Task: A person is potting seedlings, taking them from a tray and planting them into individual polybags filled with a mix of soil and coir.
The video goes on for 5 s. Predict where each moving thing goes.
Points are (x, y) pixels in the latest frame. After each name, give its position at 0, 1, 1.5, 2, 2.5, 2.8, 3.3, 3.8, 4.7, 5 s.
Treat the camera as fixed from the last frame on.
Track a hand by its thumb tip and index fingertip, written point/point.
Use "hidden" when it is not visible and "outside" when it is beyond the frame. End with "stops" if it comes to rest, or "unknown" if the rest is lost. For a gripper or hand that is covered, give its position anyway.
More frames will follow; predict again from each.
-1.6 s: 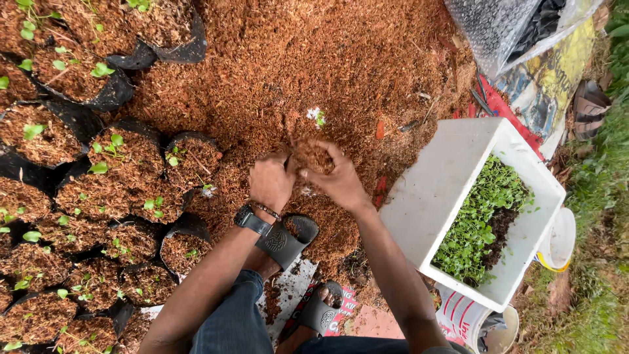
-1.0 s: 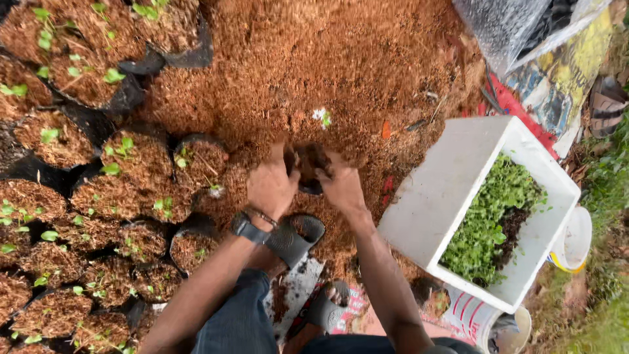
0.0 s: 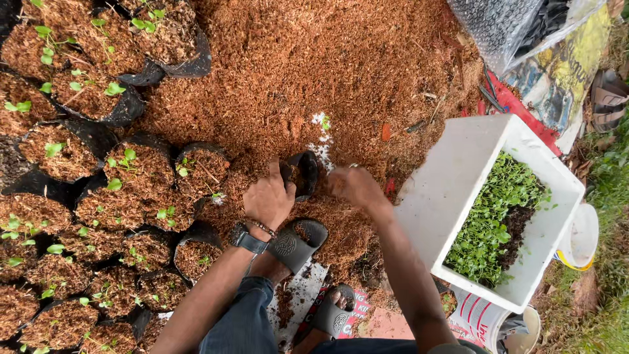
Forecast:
left hand: (289, 188)/(273, 168) (295, 169)/(284, 159) (297, 190)/(278, 159) (297, 186)/(273, 156) (291, 193)/(270, 159) (293, 195)/(268, 162) (296, 199)/(275, 206) (290, 204)/(278, 210) (294, 201)/(276, 199) (299, 201)/(274, 194)
right hand: (338, 199)/(331, 183) (324, 174)/(323, 163) (328, 168)/(327, 157) (323, 186)/(323, 172) (340, 110)/(348, 92) (311, 111)/(323, 82) (321, 149)/(326, 131) (310, 174)/(312, 157) (322, 184)/(320, 168) (318, 177)/(320, 159)

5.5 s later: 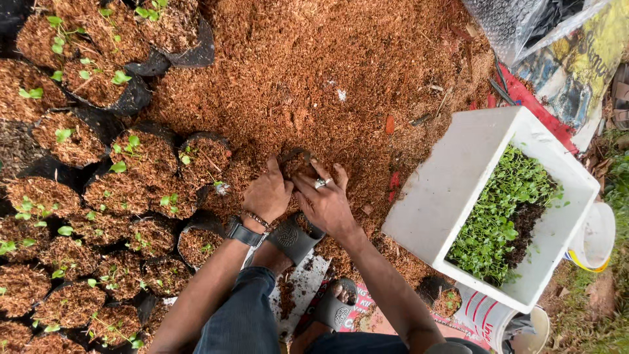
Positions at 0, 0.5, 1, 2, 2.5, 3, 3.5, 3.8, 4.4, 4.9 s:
small black polybag: (296, 164) (301, 171) (295, 170) (300, 167) (296, 168) (296, 178) (295, 175) stops
left hand: (289, 185)/(273, 167) (299, 181)/(268, 165) (291, 190)/(276, 170) (293, 189)/(271, 155) (286, 187)/(262, 158) (303, 175)/(269, 148) (298, 192)/(271, 166) (296, 184)/(270, 166) (281, 178)/(271, 168) (282, 186)/(263, 179)
right hand: (298, 198)/(294, 186) (338, 143)/(335, 136) (311, 183)/(306, 168) (324, 174)/(322, 165) (320, 174)/(322, 160) (317, 189)/(320, 164) (311, 187)/(316, 161) (298, 191)/(312, 158) (322, 176)/(320, 167) (319, 157)/(315, 135)

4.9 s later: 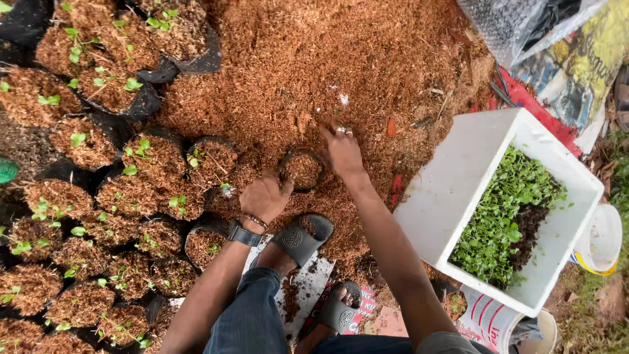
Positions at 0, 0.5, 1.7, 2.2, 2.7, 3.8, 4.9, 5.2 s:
small black polybag: (302, 170) (305, 168) (302, 171) (302, 169) (300, 170) (299, 173) (312, 178) (312, 178)
left hand: (288, 184)/(269, 178) (289, 184)/(281, 194) (303, 179)/(277, 170) (292, 177)/(275, 171) (292, 175)/(278, 168) (294, 183)/(281, 178) outside/(452, 298) (431, 321)/(434, 277)
right hand: (323, 156)/(319, 135) (347, 169)/(344, 158) (330, 144)/(330, 131) (332, 142)/(327, 132) (321, 164)/(322, 145) (322, 177)/(322, 162) (457, 310)/(443, 271) (563, 298)/(563, 275)

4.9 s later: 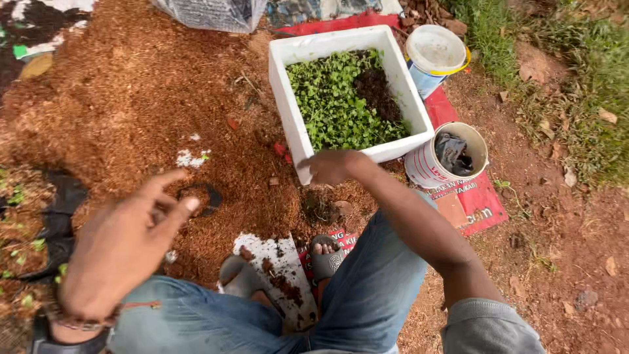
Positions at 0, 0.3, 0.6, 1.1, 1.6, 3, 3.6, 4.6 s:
left hand: (193, 211)/(185, 175) (275, 203)/(268, 180) (268, 216)/(263, 199) (266, 230)/(260, 217) (258, 246)/(248, 238) (266, 255)/(256, 242) (280, 225)/(277, 212) (287, 220)/(282, 208)
right hand: (314, 185)/(298, 172) (389, 115)/(382, 102) (392, 117)/(385, 113) (398, 104)/(388, 100) (389, 93)/(384, 90) (365, 83)/(370, 75) (372, 85)/(378, 75) (387, 111)/(374, 102)

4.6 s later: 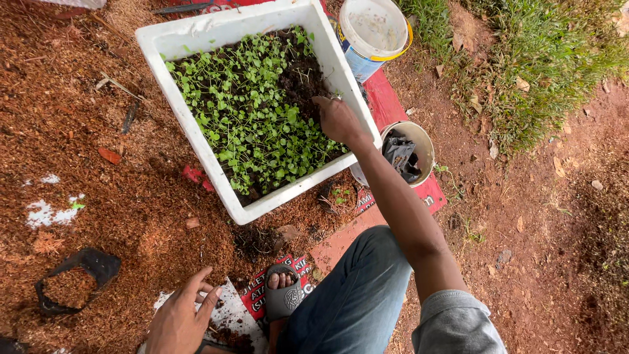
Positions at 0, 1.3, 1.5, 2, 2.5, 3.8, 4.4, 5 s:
right hand: (328, 119)/(311, 105) (287, 83)/(296, 92) (287, 72)/(297, 84) (288, 73)/(297, 86) (293, 74)/(298, 82) (310, 75)/(303, 77) (310, 105)/(299, 86) (303, 103)/(300, 92)

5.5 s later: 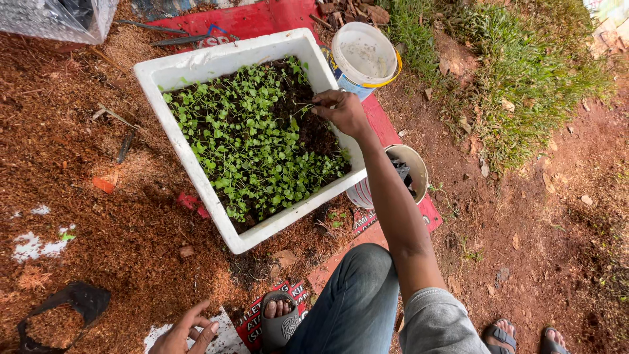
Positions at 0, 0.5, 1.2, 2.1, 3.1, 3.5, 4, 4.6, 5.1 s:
green seedling with root ball: (305, 108) (324, 99) (230, 307) (175, 352) (167, 351) (163, 342) (122, 273) (157, 269) (163, 265)
left hand: (218, 328)/(208, 303) (221, 333)/(215, 297) outside/(196, 328) outside outside (162, 346)/(155, 328) (140, 317)/(131, 301) (163, 305)/(159, 288) (166, 302)/(159, 281)
right hand: (309, 115)/(310, 105) (323, 112)/(330, 111) (227, 316)/(223, 311) outside/(179, 350) outside outside (279, 184)/(268, 172) (289, 113)/(289, 97) (308, 115)/(311, 99)

